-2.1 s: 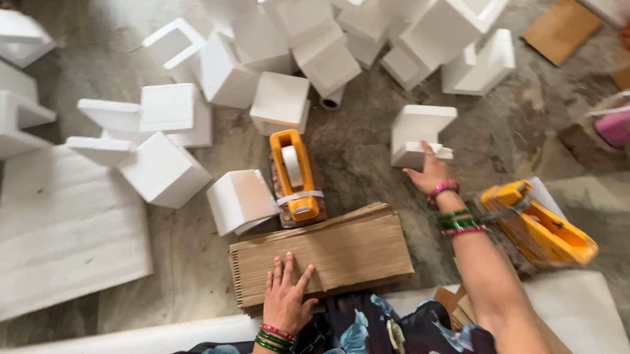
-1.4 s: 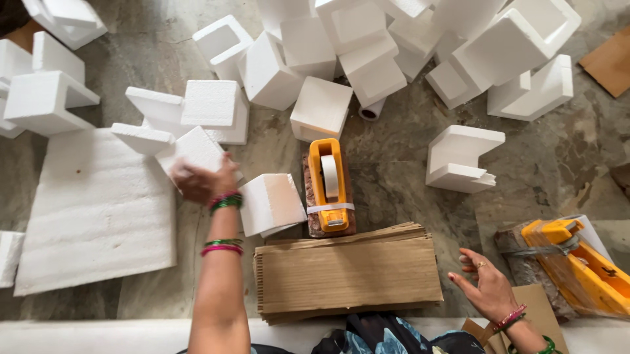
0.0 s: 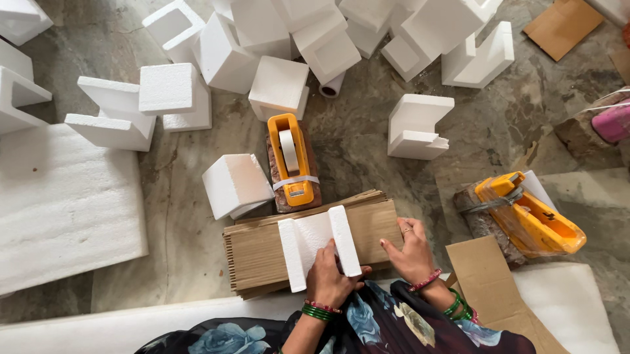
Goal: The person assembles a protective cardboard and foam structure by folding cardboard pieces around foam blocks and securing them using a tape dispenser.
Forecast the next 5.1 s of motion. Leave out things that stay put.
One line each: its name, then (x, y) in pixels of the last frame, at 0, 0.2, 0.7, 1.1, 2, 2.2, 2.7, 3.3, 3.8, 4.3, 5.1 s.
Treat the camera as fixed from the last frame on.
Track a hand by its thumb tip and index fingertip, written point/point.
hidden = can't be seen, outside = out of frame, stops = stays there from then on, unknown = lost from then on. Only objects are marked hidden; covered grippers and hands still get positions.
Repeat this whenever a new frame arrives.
white U-shaped foam block: (319, 246) (329, 245) (314, 254) (261, 297) (162, 337) (151, 337) (306, 254) (329, 254) (331, 255) (322, 248) (321, 251)
long corrugated cardboard strip: (315, 244) (305, 249) (308, 250) (307, 280) (296, 237) (183, 281) stops
long corrugated cardboard strip: hidden hidden hidden (313, 247) (313, 247) (313, 247) (313, 247) (305, 260) (294, 260) (289, 254) (319, 258)
left hand: (370, 272)/(338, 239) (359, 267)/(339, 236) (362, 282)/(331, 246) (331, 328)/(312, 307) (308, 334)/(288, 318) (316, 323)/(295, 307) (349, 276)/(325, 254) (366, 278)/(341, 251) (369, 310)/(344, 272) (266, 273)/(234, 264) (353, 300)/(284, 253)
right hand: (381, 241)/(400, 218) (375, 247)/(373, 232) (378, 251)/(382, 243) (344, 318)/(329, 305) (391, 235)/(393, 219) (289, 327)/(269, 278) (392, 244)/(410, 224) (376, 268)/(376, 253) (349, 257)/(357, 229) (340, 253)/(349, 225) (340, 259)/(352, 237)

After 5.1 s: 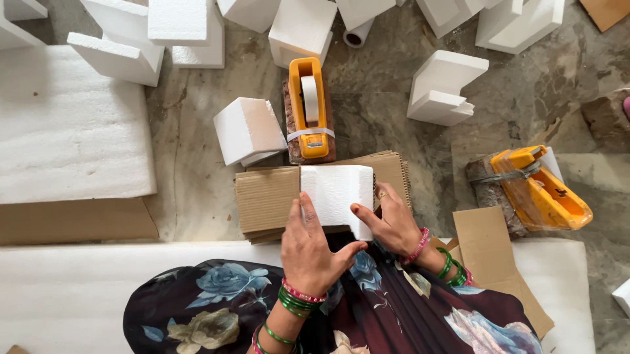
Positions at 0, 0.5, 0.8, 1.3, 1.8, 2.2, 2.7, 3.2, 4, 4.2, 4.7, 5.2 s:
white U-shaped foam block: (337, 197) (345, 195) (346, 196) (343, 195) (343, 196) (342, 196) (344, 194) (345, 195) (332, 203) (329, 205) (321, 210) (322, 214)
long corrugated cardboard strip: (337, 201) (354, 205) (363, 207) (377, 210) (377, 211) (377, 211) (377, 210) hidden hidden hidden hidden hidden
short creased cardboard sheet with orange back: (486, 251) (486, 251) (504, 267) (497, 268) (504, 275) (499, 265) (485, 257) (506, 250) (357, 204) (355, 206) (356, 203) (353, 200)
left hand: (364, 247)/(300, 193) (358, 233)/(320, 175) (361, 236)/(322, 175) (359, 233)/(321, 175) (358, 235)/(321, 177) (358, 234)/(320, 176) (360, 234)/(322, 176) (359, 237)/(322, 175) (344, 246)/(349, 183) (344, 242)/(340, 181) (352, 242)/(312, 172) (333, 242)/(319, 171)
right hand: (354, 208)/(368, 189) (418, 220)/(415, 208) (499, 282)/(543, 267) (485, 285)/(541, 280) (504, 290)/(538, 272) (469, 284)/(540, 271) (477, 277)/(524, 265) (520, 260)/(535, 264) (370, 191)/(368, 174) (370, 196)/(368, 177) (366, 194)/(364, 172) (361, 193)/(361, 173)

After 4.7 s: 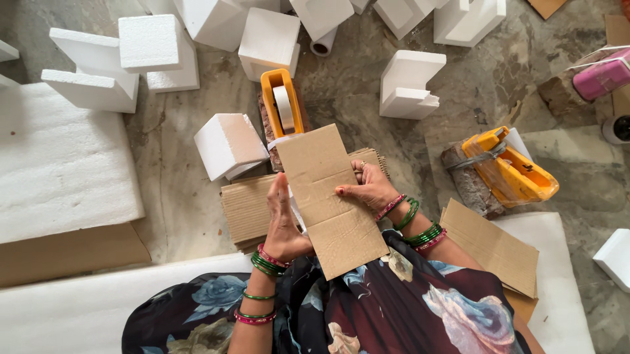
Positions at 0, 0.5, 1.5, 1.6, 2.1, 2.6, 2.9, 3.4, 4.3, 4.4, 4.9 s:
white U-shaped foam block: (297, 211) (299, 215) (325, 201) (327, 201) stops
left hand: (330, 237)/(282, 175) (312, 240)/(288, 173) (325, 250)/(296, 178) (327, 250)/(298, 179) (325, 247)/(305, 174) (323, 243)/(304, 167) stops
right hand: (339, 190)/(336, 169) (335, 190)/(333, 170) (330, 193)/(342, 184) (330, 193)/(338, 183) (386, 215)/(388, 217) (453, 266)/(487, 247) (432, 301)/(452, 244) (439, 288)/(457, 236) (430, 286)/(460, 233) (438, 284)/(466, 234) (556, 228)/(489, 224)

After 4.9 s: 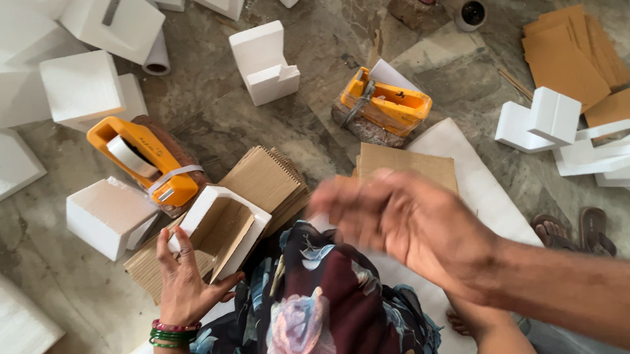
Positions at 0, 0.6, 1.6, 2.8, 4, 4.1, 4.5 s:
stack of short cardboard sheets: (408, 177) (395, 193) (390, 215) (274, 108) (200, 85) (211, 105) (210, 113)
left hand: (244, 279)/(173, 220) (239, 282)/(171, 225) (237, 284)/(167, 222) (240, 284)/(171, 233) (236, 285)/(172, 232) (236, 285)/(171, 230) (230, 286)/(173, 223)
right hand: (375, 181)/(335, 200) (393, 188)/(407, 160) (400, 217)/(401, 183) (285, 107)/(269, 70) (208, 87)/(219, 65) (221, 112)/(233, 90) (224, 134)/(231, 111)

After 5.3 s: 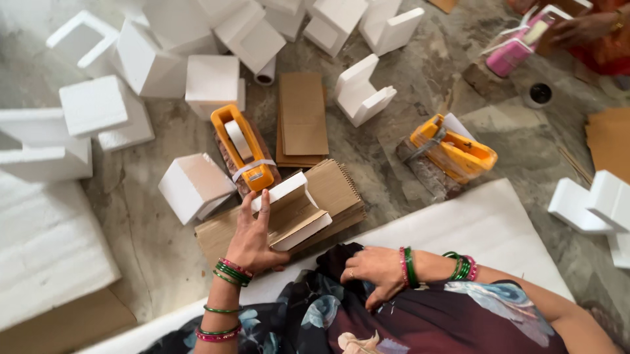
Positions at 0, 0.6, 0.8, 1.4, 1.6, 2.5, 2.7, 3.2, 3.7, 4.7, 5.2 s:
white U-shaped foam block: (290, 211) (294, 219) (294, 219) (295, 220) (293, 219) (300, 216) (304, 209) (316, 207) (304, 209) (300, 216) (316, 207)
long corrugated cardboard strip: hidden hidden hidden hidden hidden (319, 259) (314, 258) (303, 252) stops
short creased cardboard sheet with orange back: (293, 216) (295, 223) (295, 223) (295, 224) (294, 222) (296, 221) (293, 214) (305, 192) (295, 219) stops
left hand: (285, 256)/(262, 189) (288, 262)/(268, 195) (286, 265)/(268, 196) (294, 263)/(270, 195) (295, 259)/(269, 195) (282, 223)/(248, 193) (276, 220)/(249, 195) (260, 219)/(244, 199) (287, 236)/(251, 206) (274, 224)/(269, 219) (276, 229)/(271, 227)
right hand: (365, 305)/(342, 278) (314, 213)/(307, 176) (309, 213)/(308, 165) (305, 235)/(289, 180) (307, 232)/(305, 171) (331, 227)/(317, 225) (338, 217)/(325, 215) (356, 192)/(353, 187) (335, 212)/(332, 206) (278, 193)/(277, 178) (328, 170)/(331, 163)

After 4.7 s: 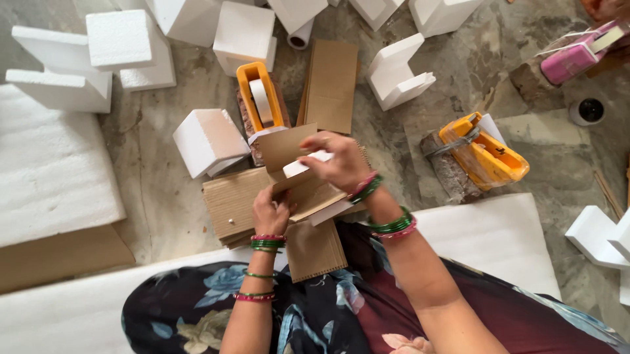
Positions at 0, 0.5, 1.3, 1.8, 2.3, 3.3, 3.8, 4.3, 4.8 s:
white U-shaped foam block: (319, 189) (331, 184) (300, 196) (296, 194) (287, 178) hidden hidden (300, 195) (300, 198)
short creased cardboard sheet with orange back: (307, 195) (312, 195) (284, 204) (209, 213) (299, 211) (294, 208) (306, 211) (303, 197) (301, 200)
left hand: (288, 192)/(283, 186) (289, 198)/(283, 195) (265, 205)/(253, 203) (174, 238)/(164, 242) (288, 250)/(297, 247) (278, 224)/(264, 200) (285, 199)/(280, 192) (285, 190)/(264, 194) (287, 195)/(257, 191)
right hand: (302, 161)/(304, 146) (353, 150)/(356, 144) (313, 192)/(322, 175) (306, 190)/(321, 176) (325, 175)/(329, 175) (317, 180)/(322, 174) (318, 183)/(323, 177) (324, 186)/(324, 179) (318, 206)/(316, 178)

